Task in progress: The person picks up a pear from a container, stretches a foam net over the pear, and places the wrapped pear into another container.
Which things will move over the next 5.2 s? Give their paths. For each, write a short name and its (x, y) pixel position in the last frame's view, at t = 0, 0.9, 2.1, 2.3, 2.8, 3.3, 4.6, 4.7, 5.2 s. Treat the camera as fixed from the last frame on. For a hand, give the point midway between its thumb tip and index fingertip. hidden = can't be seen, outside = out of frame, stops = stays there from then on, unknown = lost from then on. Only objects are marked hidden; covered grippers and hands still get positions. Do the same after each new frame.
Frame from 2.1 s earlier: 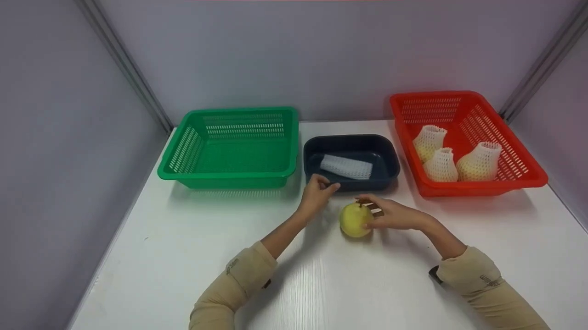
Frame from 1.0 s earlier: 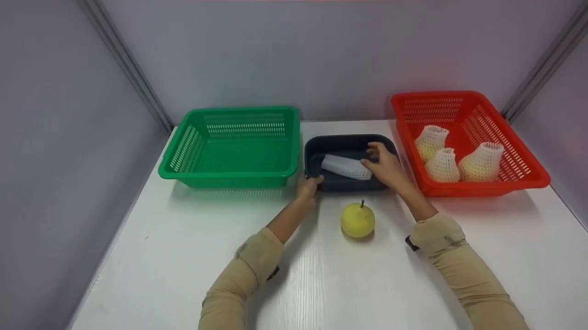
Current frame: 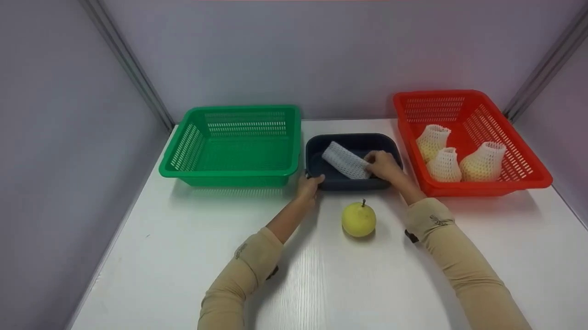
white foam net sleeve: (347, 160) (357, 140) (365, 151) (365, 151) (365, 151) (363, 160) (359, 175) (359, 178) (360, 194)
left hand: (313, 174) (313, 174) (314, 163) (329, 162) (360, 175) (352, 173) (344, 180) (344, 184) (345, 196)
right hand: (365, 164) (372, 152) (379, 164) (378, 164) (376, 164) (371, 169) (378, 177) (378, 182) (374, 197)

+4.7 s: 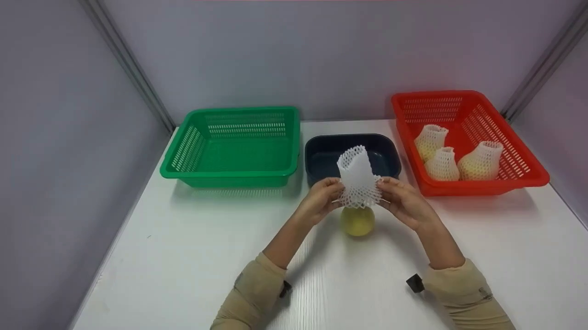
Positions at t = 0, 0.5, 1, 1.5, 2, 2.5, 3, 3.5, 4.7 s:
white foam net sleeve: (357, 178) (359, 193) (361, 199) (359, 197) (361, 197) (363, 199) (362, 202) (363, 206) (361, 209)
left hand: (343, 183) (344, 196) (346, 198) (346, 201) (358, 203) (360, 209) (361, 214) (359, 219) (357, 211)
right hand: (376, 182) (373, 197) (373, 206) (372, 205) (365, 204) (363, 209) (364, 214) (367, 219) (363, 210)

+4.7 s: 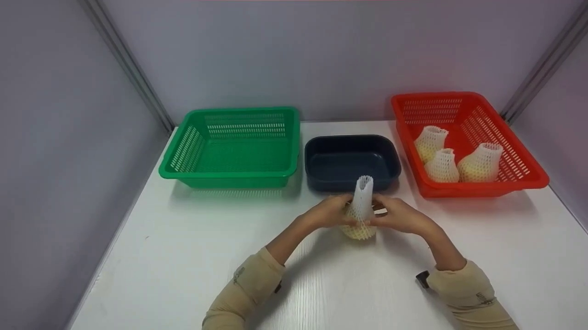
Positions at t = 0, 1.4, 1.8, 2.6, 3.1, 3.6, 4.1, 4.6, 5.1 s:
yellow pear: (359, 225) (357, 227) (355, 229) (356, 230) (357, 227) (357, 183) (358, 165) (358, 165) (352, 163)
white foam net sleeve: (361, 210) (358, 220) (357, 220) (356, 224) (357, 222) (358, 178) (358, 161) (358, 162) (352, 160)
left hand: (357, 212) (352, 222) (354, 222) (351, 229) (349, 223) (347, 179) (341, 163) (341, 166) (331, 161)
right hand: (363, 211) (360, 222) (358, 219) (358, 224) (358, 221) (368, 181) (373, 159) (375, 159) (374, 164)

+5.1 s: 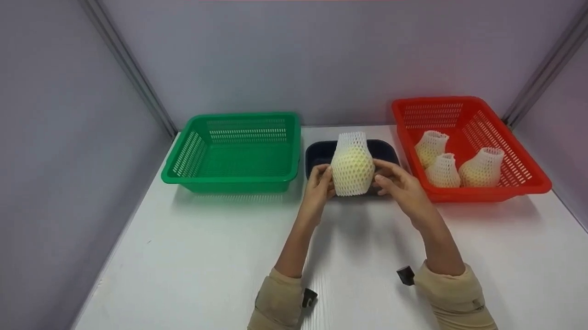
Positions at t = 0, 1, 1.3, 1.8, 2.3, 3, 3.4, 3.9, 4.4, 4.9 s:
yellow pear: (352, 169) (352, 174) (354, 174) (355, 175) (349, 173) (354, 174) (360, 178) (364, 184) stops
white foam net sleeve: (352, 165) (352, 171) (354, 171) (356, 171) (353, 169) (356, 170) (360, 174) (362, 178) stops
left hand: (331, 166) (343, 167) (346, 168) (344, 170) (336, 165) (345, 174) (354, 180) (359, 185) stops

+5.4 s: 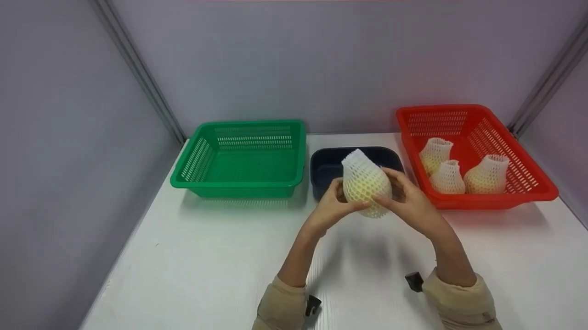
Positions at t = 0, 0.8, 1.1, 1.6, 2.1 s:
yellow pear: (367, 188) (396, 171) (412, 171) (462, 152) (486, 125)
white foam net sleeve: (365, 183) (399, 165) (414, 166) (470, 147) (495, 118)
left hand: (359, 191) (390, 176) (406, 175) (431, 186) (436, 188)
right hand: (376, 183) (396, 169) (414, 169) (469, 142) (493, 113)

